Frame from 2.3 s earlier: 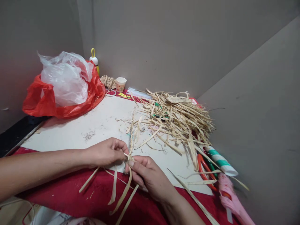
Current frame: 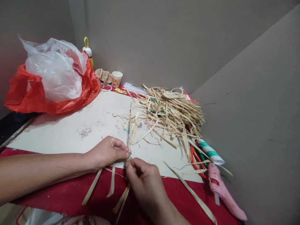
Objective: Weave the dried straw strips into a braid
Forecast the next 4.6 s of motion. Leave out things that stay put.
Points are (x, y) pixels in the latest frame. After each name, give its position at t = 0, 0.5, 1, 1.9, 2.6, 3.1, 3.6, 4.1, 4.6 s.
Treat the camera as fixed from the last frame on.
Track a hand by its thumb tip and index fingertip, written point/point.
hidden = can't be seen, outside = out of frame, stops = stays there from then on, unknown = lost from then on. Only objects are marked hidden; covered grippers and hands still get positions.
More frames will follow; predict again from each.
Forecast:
partly woven straw braid: (129, 154) (130, 155) (130, 153) (127, 155) (123, 159) (124, 162) (128, 161) stops
left hand: (132, 157)/(130, 156) (134, 159)/(130, 153) (134, 155)/(129, 151) (123, 158)/(125, 169) (121, 169)/(129, 161) (122, 178)/(128, 171) (127, 164)/(126, 172) (126, 161)/(124, 169) (133, 161)/(123, 167)
right hand: (125, 163)/(129, 178) (123, 171)/(122, 178) (130, 156)/(130, 165) (125, 158)/(126, 170) (123, 159)/(125, 175) (121, 162)/(125, 173) (127, 161)/(133, 175) (126, 163)/(126, 173) (131, 162)/(136, 175)

